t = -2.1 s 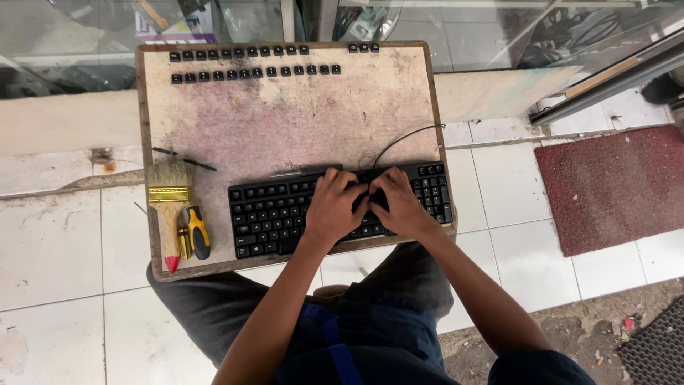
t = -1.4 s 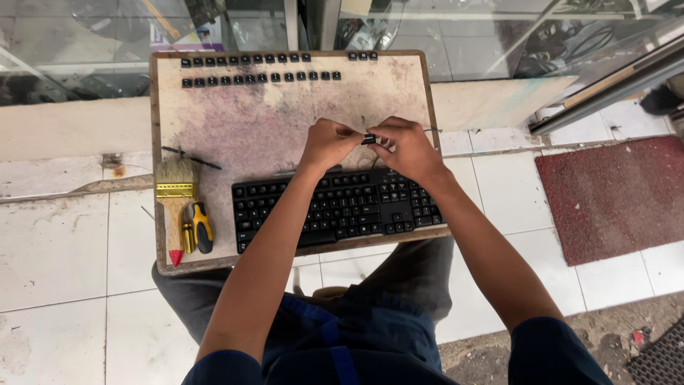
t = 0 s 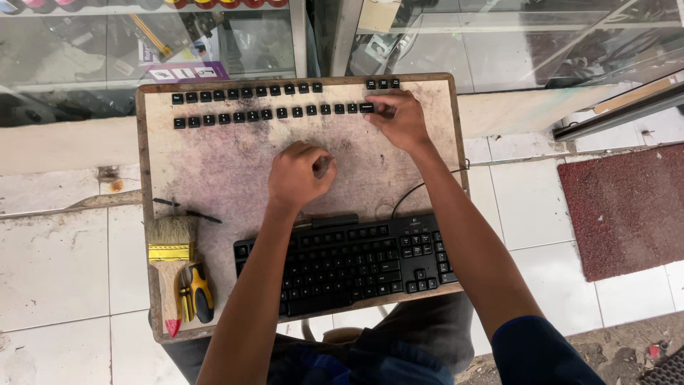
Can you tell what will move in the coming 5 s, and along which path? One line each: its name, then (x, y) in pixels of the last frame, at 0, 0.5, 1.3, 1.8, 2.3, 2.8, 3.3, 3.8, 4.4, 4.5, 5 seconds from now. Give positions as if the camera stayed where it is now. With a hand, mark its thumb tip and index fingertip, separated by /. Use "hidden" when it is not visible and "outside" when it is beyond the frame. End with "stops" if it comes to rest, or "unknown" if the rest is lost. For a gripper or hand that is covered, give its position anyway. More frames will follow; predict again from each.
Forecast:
left hand: (332, 162)/(329, 159) (333, 160)/(329, 159) (332, 161)/(328, 160) (330, 159)/(326, 168) stops
right hand: (366, 120)/(365, 101) (366, 119)/(366, 100) (367, 120)/(367, 99) (385, 90)/(385, 72) (370, 90)/(371, 69) (367, 94)/(368, 75) (367, 94)/(368, 75) (368, 93)/(369, 76) (406, 75)/(400, 63) (418, 75)/(414, 67) (434, 117)/(432, 130)

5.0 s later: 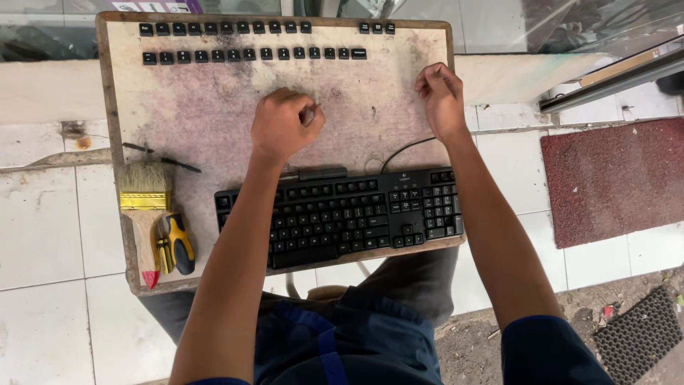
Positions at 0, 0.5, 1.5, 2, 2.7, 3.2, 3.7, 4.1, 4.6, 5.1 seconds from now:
small black keycap: (390, 29) (390, 29) (390, 29) (391, 29) (391, 29) (410, 31) (419, 35) stops
small black keycap: (377, 28) (377, 28) (377, 28) (377, 28) (377, 28) (377, 28) (377, 28) (377, 28) (420, 9) (408, 32)
right hand: (428, 69)/(425, 83) (425, 76)/(418, 86) (395, 51)/outside (352, 62)/(365, 12) (389, 34)/outside (408, 37)/(404, 23) (419, 42)/(413, 26) (382, 44)/(382, 20) (421, 18)/(415, 5) (411, 39)/(405, 33)

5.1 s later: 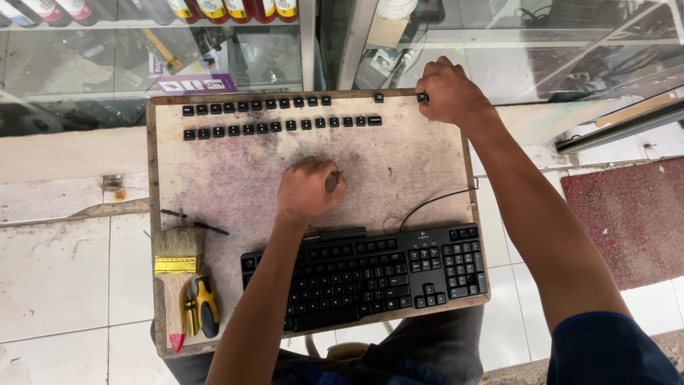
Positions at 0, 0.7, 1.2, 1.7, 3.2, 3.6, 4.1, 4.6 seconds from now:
small black keycap: (378, 97) (378, 97) (378, 97) (405, 79) (406, 104) stops
left hand: (337, 175)/(332, 180) (336, 174)/(333, 180) (339, 179)/(335, 175) (339, 179)/(335, 177) (343, 188)/(338, 188) (339, 173)/(333, 174) (435, 291)/(433, 259) (437, 273)/(432, 245)
right hand: (425, 102)/(419, 96) (422, 106)/(418, 95) (391, 107)/(387, 89) (404, 92)/(403, 77) (427, 96)/(432, 71) (470, 238)/(473, 221) (497, 249)/(489, 238) (483, 252)/(472, 245)

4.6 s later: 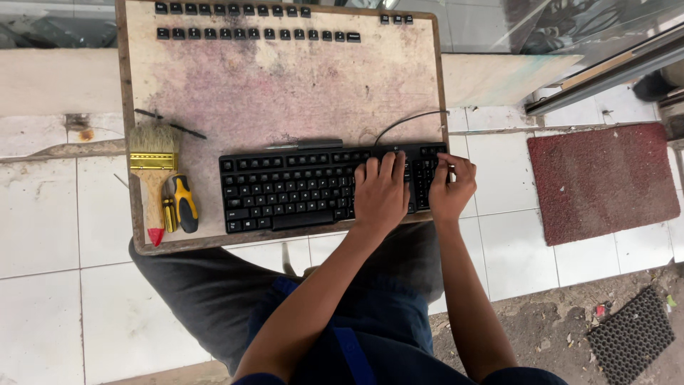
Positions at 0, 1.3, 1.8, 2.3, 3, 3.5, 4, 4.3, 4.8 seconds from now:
black-handled screwdriver: (307, 143) (307, 143) (307, 143) (307, 143) (303, 146) (345, 115) (395, 130) (391, 130) (287, 169)
yellow and black screwdriver: (184, 198) (184, 198) (184, 198) (180, 194) (204, 197) (197, 195) stops
left hand: (407, 182)/(402, 155) (377, 186)/(377, 170) (334, 169)/(334, 157) (191, 205)/(171, 190) (208, 202)/(198, 185) (299, 197)/(290, 177) (311, 206)/(295, 185) (293, 202)/(287, 183) (228, 199)/(223, 187)
right hand: (448, 161)/(439, 154) (413, 167)/(407, 162) (346, 85)/(344, 68) (363, 126)/(360, 114) (319, 145)/(317, 140) (364, 126)/(353, 114) (407, 141)/(400, 128) (403, 133)/(393, 122) (296, 171)/(285, 159)

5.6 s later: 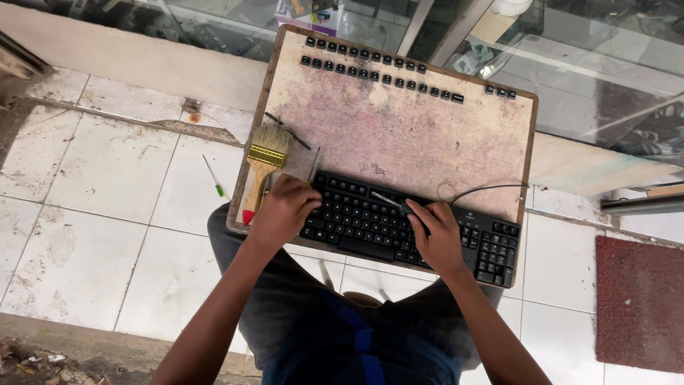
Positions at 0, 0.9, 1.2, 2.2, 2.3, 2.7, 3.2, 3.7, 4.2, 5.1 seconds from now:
left hand: (320, 202)/(321, 199) (301, 78)/(301, 72) (301, 73)/(302, 66) (301, 65)/(309, 58) (300, 64)/(310, 58) (302, 64)/(308, 55) (302, 67)/(309, 60) (300, 64)/(306, 52) (303, 85)/(304, 73) (304, 83)/(304, 72)

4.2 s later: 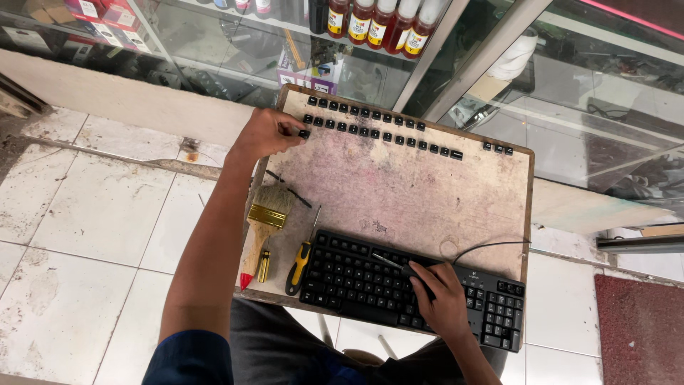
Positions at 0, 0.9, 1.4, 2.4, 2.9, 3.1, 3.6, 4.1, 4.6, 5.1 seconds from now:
black-handled screwdriver: (403, 268) (403, 268) (403, 268) (408, 269) (411, 270) (410, 270) (398, 228) (355, 197) (339, 185) (327, 155)
small black keycap: hidden hidden hidden hidden (324, 222) (327, 175) (325, 178) (325, 178) (323, 176) (317, 144)
left hand: (304, 143)/(306, 131) (306, 141)/(305, 130) (306, 142)/(305, 129) (330, 269)/(331, 259) (321, 226)/(326, 218) (326, 171)/(329, 169) (300, 152)/(300, 148) (268, 140)/(267, 145) stops
right hand: (413, 278)/(411, 263) (413, 279)/(412, 264) (413, 279)/(411, 264) (419, 276)/(416, 264) (421, 277)/(417, 264) (423, 277)/(419, 265) (407, 233)/(404, 224) (339, 194)/(337, 175) (324, 179)/(319, 170) (317, 149)/(315, 139)

